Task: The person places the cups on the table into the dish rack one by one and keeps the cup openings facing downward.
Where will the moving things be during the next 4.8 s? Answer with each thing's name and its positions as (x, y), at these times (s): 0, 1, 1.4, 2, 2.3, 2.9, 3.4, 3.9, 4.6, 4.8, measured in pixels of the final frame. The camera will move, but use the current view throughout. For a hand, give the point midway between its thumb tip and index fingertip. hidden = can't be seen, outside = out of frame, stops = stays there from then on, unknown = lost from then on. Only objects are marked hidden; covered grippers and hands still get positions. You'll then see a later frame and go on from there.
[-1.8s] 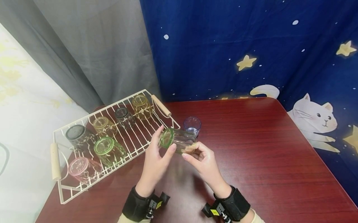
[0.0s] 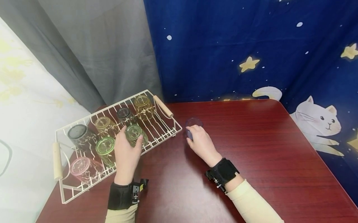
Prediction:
blue-purple glass cup: (194, 128) (193, 130) (194, 130) (196, 128) (194, 129) (189, 134) (189, 137) (187, 138) (183, 137) (183, 136)
left hand: (135, 131) (137, 134) (137, 133) (146, 126) (159, 126) (183, 132) (184, 133) (179, 130) (178, 127) (177, 126)
right hand: (189, 133) (192, 134) (193, 133) (198, 131) (202, 133) (203, 141) (201, 144) (198, 148) (193, 151) (192, 151)

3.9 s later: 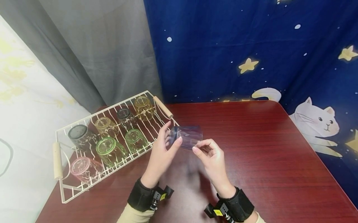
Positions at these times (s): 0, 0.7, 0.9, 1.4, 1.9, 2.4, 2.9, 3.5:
blue-purple glass cup: (186, 138) (183, 136) (182, 136) (171, 128) (157, 121) (158, 123) (159, 126) (160, 128)
left hand: (179, 130) (177, 126) (177, 126) (167, 118) (157, 114) (159, 117) (160, 119) (161, 121)
right hand: (197, 147) (192, 151) (191, 151) (189, 155) (191, 156) (193, 155) stops

